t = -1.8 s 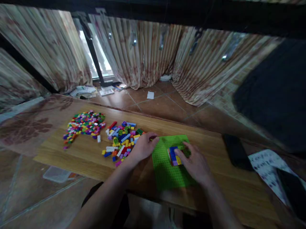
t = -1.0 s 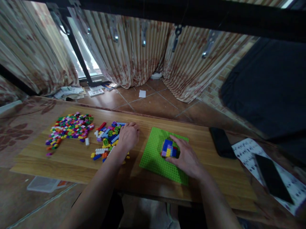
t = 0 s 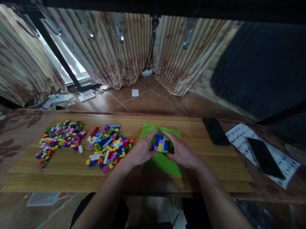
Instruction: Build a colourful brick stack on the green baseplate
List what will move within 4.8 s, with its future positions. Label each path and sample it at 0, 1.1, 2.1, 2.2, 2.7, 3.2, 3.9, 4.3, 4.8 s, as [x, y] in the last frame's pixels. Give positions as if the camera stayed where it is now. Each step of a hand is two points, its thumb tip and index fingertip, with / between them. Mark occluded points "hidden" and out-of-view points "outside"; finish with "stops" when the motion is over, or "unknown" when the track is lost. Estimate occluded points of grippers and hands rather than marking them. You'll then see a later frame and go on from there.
left hand: [154, 151]/[158, 130] [158, 154]/[157, 131] [142, 148]/[149, 133] [130, 141]/[136, 132] [102, 145]/[95, 150] [101, 146]/[99, 144] [158, 142]/[157, 141] [153, 139]/[154, 140] [155, 143]/[156, 146]
right hand: [168, 153]/[162, 131] [164, 154]/[162, 130] [156, 156]/[156, 137] [155, 156]/[156, 137] [172, 137]/[170, 127] [179, 134]/[175, 129] [158, 150]/[155, 145] [160, 144]/[157, 141] [159, 144]/[157, 139]

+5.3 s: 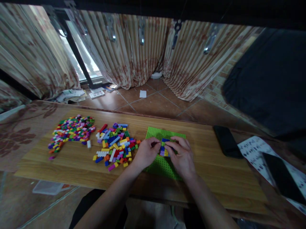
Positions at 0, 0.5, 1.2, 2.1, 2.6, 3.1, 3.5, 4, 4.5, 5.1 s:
left hand: [161, 144]/[163, 148] [163, 142]/[164, 146] [162, 142]/[164, 140] [167, 142]/[165, 141] [159, 136]/[163, 139] [121, 121]/[123, 119] [104, 136]/[107, 135] [106, 143]/[110, 139] [108, 143]/[110, 138] [103, 133]/[107, 131]
right hand: [167, 146]/[164, 144] [167, 145]/[165, 145] [171, 143]/[168, 142] [174, 141]/[170, 140] [175, 138]/[171, 139] [181, 138]/[179, 138] stops

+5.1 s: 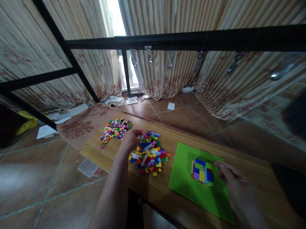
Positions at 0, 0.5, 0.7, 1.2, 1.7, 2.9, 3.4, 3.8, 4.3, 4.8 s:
dark green brick: hidden hidden hidden hidden hidden [193, 155] [224, 166] [208, 168] stops
left hand: [140, 136]/[142, 135] [134, 136]/[138, 133] [133, 138]/[137, 135] [136, 142]/[141, 140] [153, 145]/[163, 145] [193, 156]/[191, 153] [197, 157]/[194, 156] [194, 158]/[194, 155] [200, 163]/[197, 156] [198, 160]/[197, 157]
right hand: [220, 164]/[217, 163] [220, 164]/[217, 163] [220, 164]/[216, 163] [217, 164]/[214, 163] [219, 164]/[216, 163] [216, 164]/[210, 160] [221, 169]/[217, 162] [210, 172]/[203, 163] [210, 172]/[207, 166] [213, 172]/[209, 168]

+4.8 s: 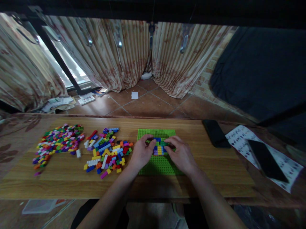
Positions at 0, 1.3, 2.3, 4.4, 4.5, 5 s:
left hand: [155, 140]/[154, 138] [159, 141]/[155, 140] [158, 141]/[155, 140] [121, 142]/[120, 141] [117, 148]/[119, 146] [111, 152]/[117, 149]

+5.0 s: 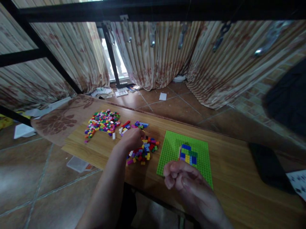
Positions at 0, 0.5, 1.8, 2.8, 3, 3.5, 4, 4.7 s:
small yellow brick: hidden hidden [152, 149] [161, 149] stops
left hand: [140, 142]/[144, 141] [141, 142]/[143, 143] [151, 150]/[155, 148] [160, 152]/[160, 149] [161, 151]/[161, 148] [155, 148]/[157, 147] [145, 143]/[146, 143] [168, 147]/[163, 150]
right hand: [183, 180]/[175, 169] [174, 171]/[167, 165] [155, 155]/[152, 146] [158, 150]/[157, 150] [158, 150]/[158, 150] [159, 149]/[159, 148] [158, 151]/[158, 149] [161, 151]/[159, 150]

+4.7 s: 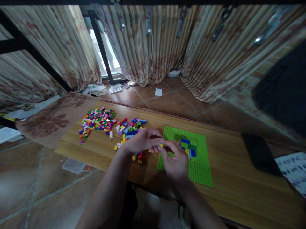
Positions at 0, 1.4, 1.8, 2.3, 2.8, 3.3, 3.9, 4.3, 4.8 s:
small yellow brick: [162, 146] [161, 146] [154, 150] [157, 149] [156, 149] stops
left hand: [168, 142]/[163, 145] [156, 137]/[158, 140] [145, 139]/[147, 140] [146, 140]/[149, 138] [148, 146]/[152, 145] [128, 124]/[132, 123] [127, 133]/[133, 130] [132, 129]/[134, 129] [137, 126]/[135, 125]
right hand: [161, 147]/[159, 146] [161, 147]/[159, 143] [156, 153]/[152, 148] [160, 150]/[156, 144] [159, 151]/[154, 146] [159, 151]/[155, 147] [160, 151]/[156, 149] [163, 150]/[158, 148] [169, 148]/[164, 146]

